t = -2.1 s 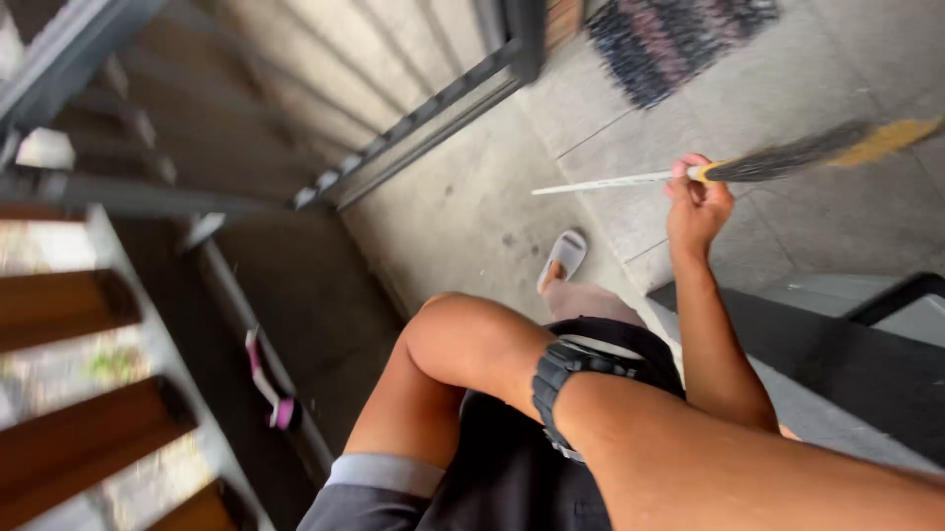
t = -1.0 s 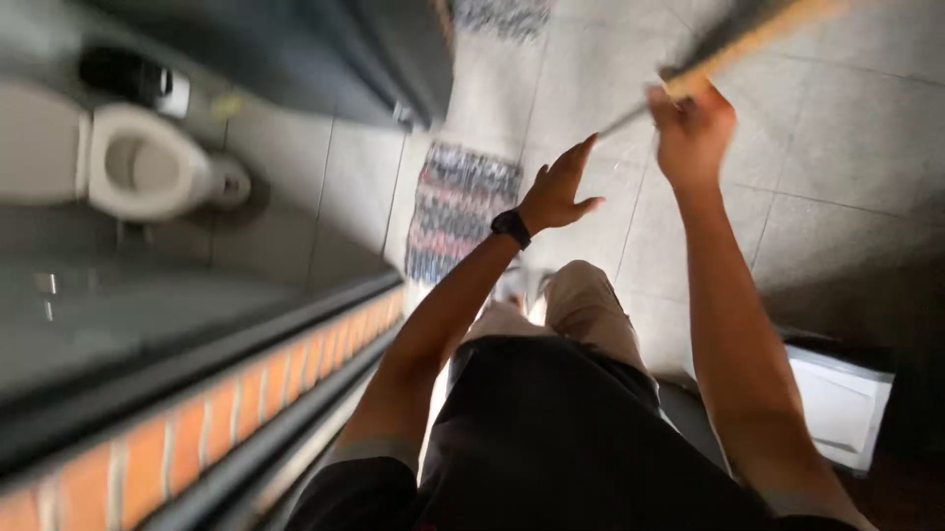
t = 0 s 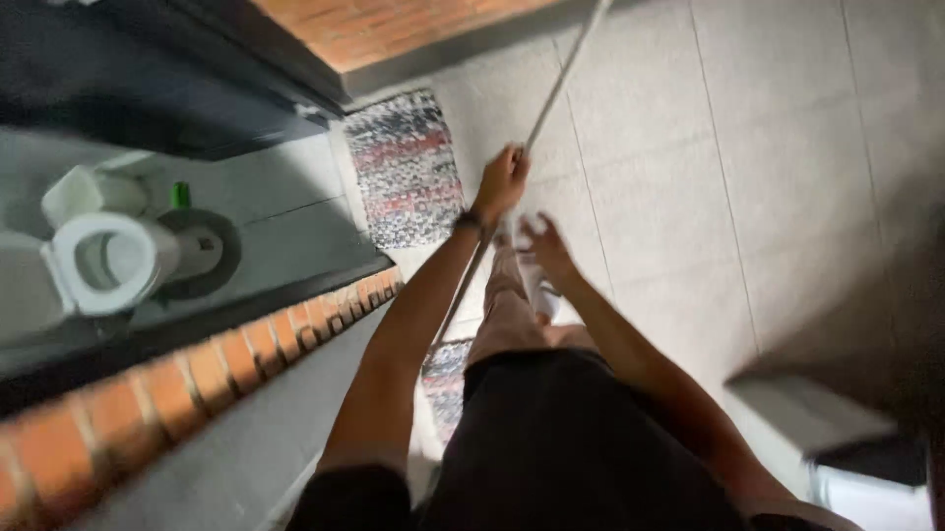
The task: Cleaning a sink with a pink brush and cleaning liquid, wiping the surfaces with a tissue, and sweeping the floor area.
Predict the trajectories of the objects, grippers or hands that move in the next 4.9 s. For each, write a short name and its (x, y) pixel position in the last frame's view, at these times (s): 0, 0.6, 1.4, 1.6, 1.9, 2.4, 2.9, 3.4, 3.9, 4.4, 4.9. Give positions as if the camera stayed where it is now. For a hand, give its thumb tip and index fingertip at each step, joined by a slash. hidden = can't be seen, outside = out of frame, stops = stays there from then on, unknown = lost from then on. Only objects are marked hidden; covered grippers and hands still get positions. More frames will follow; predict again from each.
broom with white handle and yellow head: (543, 112) (529, 64) (833, 129) (843, 68) outside (806, 146) outside (849, 186) (925, 166) outside (848, 303)
left hand: (530, 164)/(525, 166) (554, 98)/(549, 109) outside outside outside outside outside outside outside outside outside
right hand: (545, 177)/(550, 166) (587, 135)/(583, 135) (794, 174)/(779, 180) (803, 123)/(780, 134) (744, 38)/(741, 33) (742, 98)/(727, 127) outside (791, 165)/(781, 166) (838, 117)/(834, 133) (899, 144)/(898, 141) (854, 212)/(823, 234)

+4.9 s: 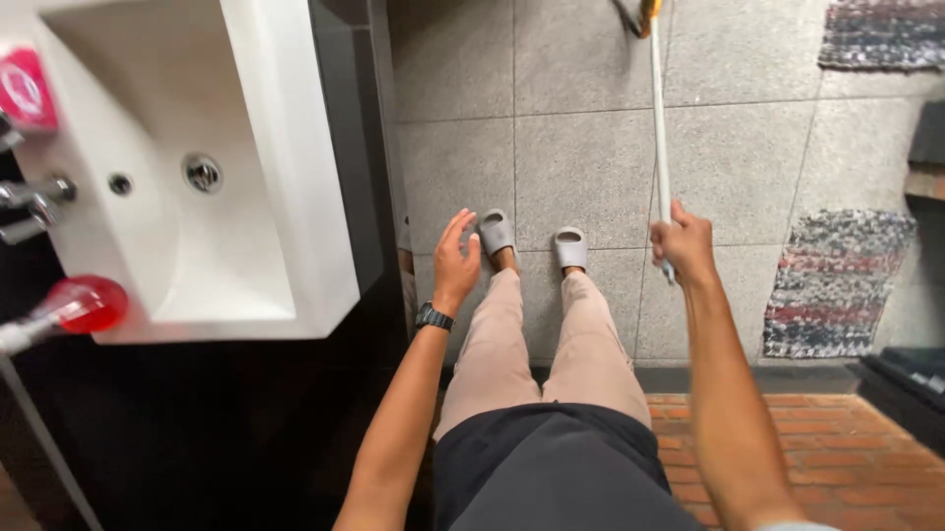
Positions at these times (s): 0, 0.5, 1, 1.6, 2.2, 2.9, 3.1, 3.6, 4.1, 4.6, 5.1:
broom with white handle and yellow head: (659, 111) (561, 258) (732, 266) (682, 338) (712, 476) (715, 331) (732, 397) (719, 393) (826, 435) (847, 334) outside
left hand: (472, 236)/(472, 213) (495, 232)/(500, 210) (570, 246)/(586, 213) (571, 309)/(595, 278) (597, 379)/(622, 354) (624, 313)/(654, 288) (643, 309)/(672, 283) (728, 339)/(766, 321) (764, 344)/(798, 322) (805, 304)/(839, 275) (901, 250)/(938, 214)
right hand: (650, 230)/(660, 203) (613, 344)/(604, 325) (659, 376)/(682, 362) (654, 378)/(655, 395) (634, 518)/(643, 506) (668, 413)/(668, 390) (664, 472)/(674, 451) (683, 434)/(677, 429) (764, 502)/(767, 476) (812, 381)/(814, 390) outside

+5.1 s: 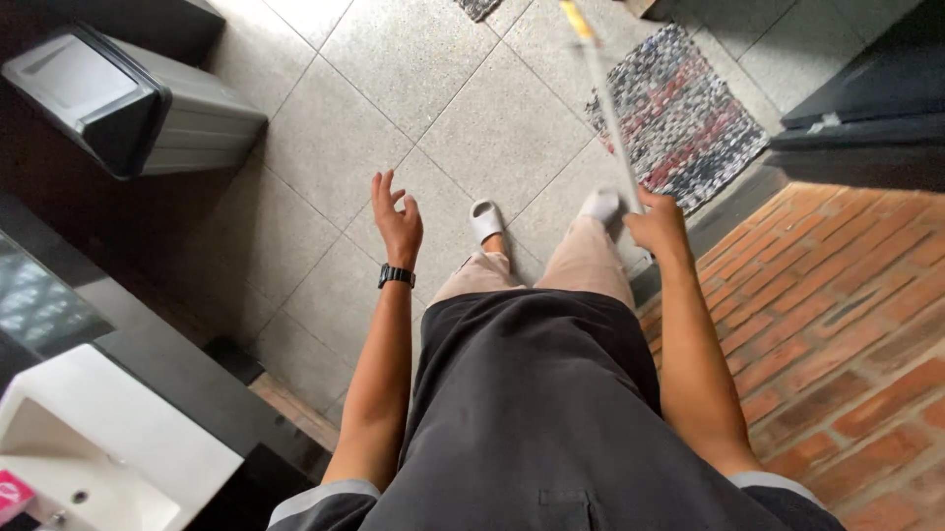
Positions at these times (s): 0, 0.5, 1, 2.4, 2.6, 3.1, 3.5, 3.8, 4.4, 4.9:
broom with white handle and yellow head: (608, 111) (617, 76) (608, 27) (479, 205) (462, 153) (396, 213) (350, 131) (274, 8) (290, 48) (241, 169)
left hand: (409, 197)/(390, 170) (457, 177)/(434, 157) (472, 204)/(446, 194) (440, 285)/(421, 283) (423, 302)/(404, 301) (402, 301)/(384, 300) (333, 284)/(315, 284) (293, 257)/(274, 258) (258, 250)/(239, 248) (249, 283)/(231, 282)
right hand: (630, 216)/(633, 192) (682, 139)/(672, 122) (648, 75)/(645, 78) (558, 173)/(543, 169) (520, 142)/(516, 135) (472, 187)/(458, 177) (387, 94)/(397, 105) (354, 19)/(349, 9) (335, 16)/(341, 24) (298, 133)/(298, 128)

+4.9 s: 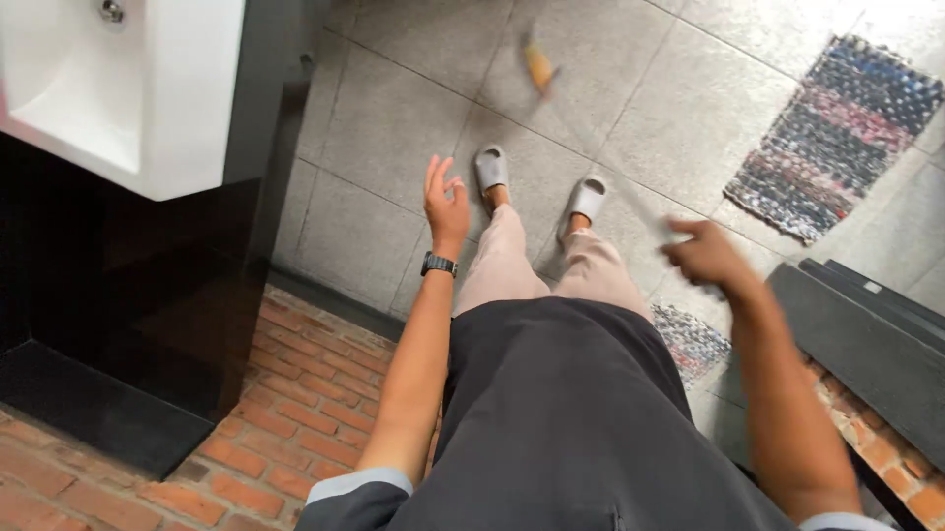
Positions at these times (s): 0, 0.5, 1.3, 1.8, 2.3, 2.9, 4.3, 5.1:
broom with white handle and yellow head: (594, 148) (422, 110) (519, 127) (676, 45) (751, 36) outside outside (601, 210)
left hand: (457, 179)/(449, 155) (386, 162)/(381, 137) (486, 103)/(491, 76) (523, 67)/(527, 36) outside outside outside (688, 81)/(711, 84)
right hand: (662, 247)/(659, 222) (478, 168)/(474, 178) (563, 228)/(558, 213) (641, 148)/(637, 143) (768, 120)/(757, 111) outside (844, 2)/(838, 11) (527, 213)/(524, 208)

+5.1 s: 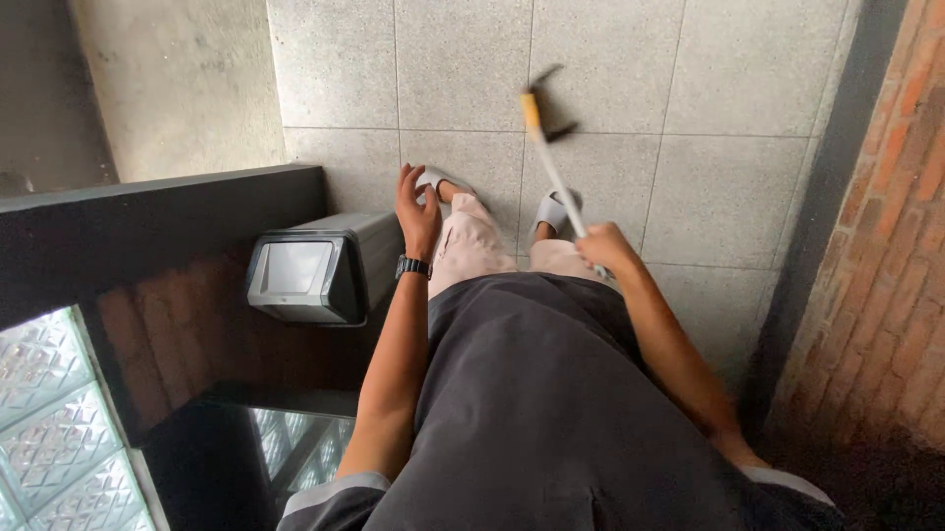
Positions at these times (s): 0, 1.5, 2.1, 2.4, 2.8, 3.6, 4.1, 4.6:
broom with white handle and yellow head: (552, 171) (824, 114) (683, 75) outside outside outside (426, 65) (437, 70)
left hand: (428, 186)/(423, 166) (629, 162)/(630, 136) (593, 115)/(590, 95) (582, 77)/(577, 58) (583, 108)/(570, 93) (571, 186)/(555, 180) (471, 248)/(457, 243) (442, 229)/(429, 227)
right hand: (579, 242)/(577, 241) (817, 258)/(816, 233) (731, 163)/(724, 163) (808, 61)/(800, 33) outside (694, 7)/(696, 9) (536, 59)/(536, 63) (493, 15)/(506, 17)

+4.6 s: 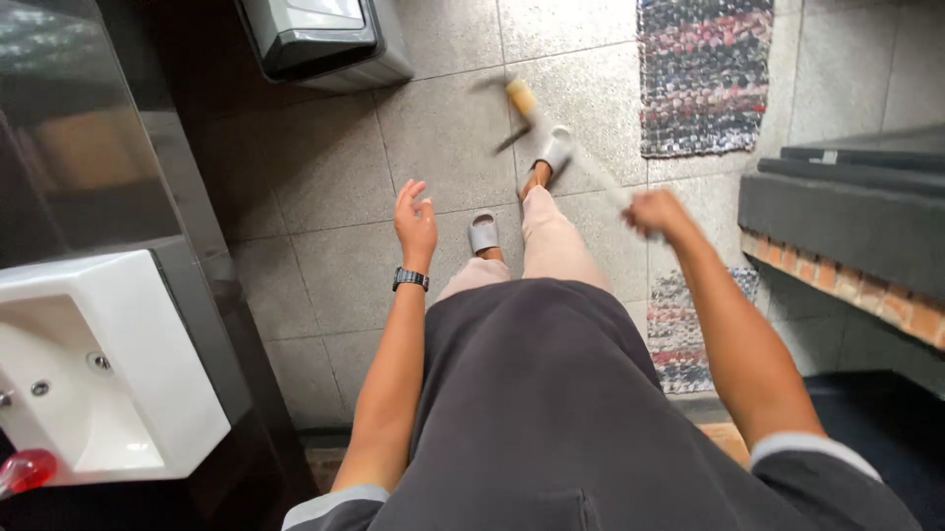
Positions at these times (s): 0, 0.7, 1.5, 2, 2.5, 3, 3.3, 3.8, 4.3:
broom with white handle and yellow head: (576, 153) (565, 43) outside outside outside outside outside outside outside
left hand: (426, 198)/(424, 182) (476, 46)/(472, 24) outside outside outside outside outside outside outside
right hand: (625, 207)/(623, 216) (631, 99)/(627, 103) outside outside outside outside outside outside outside

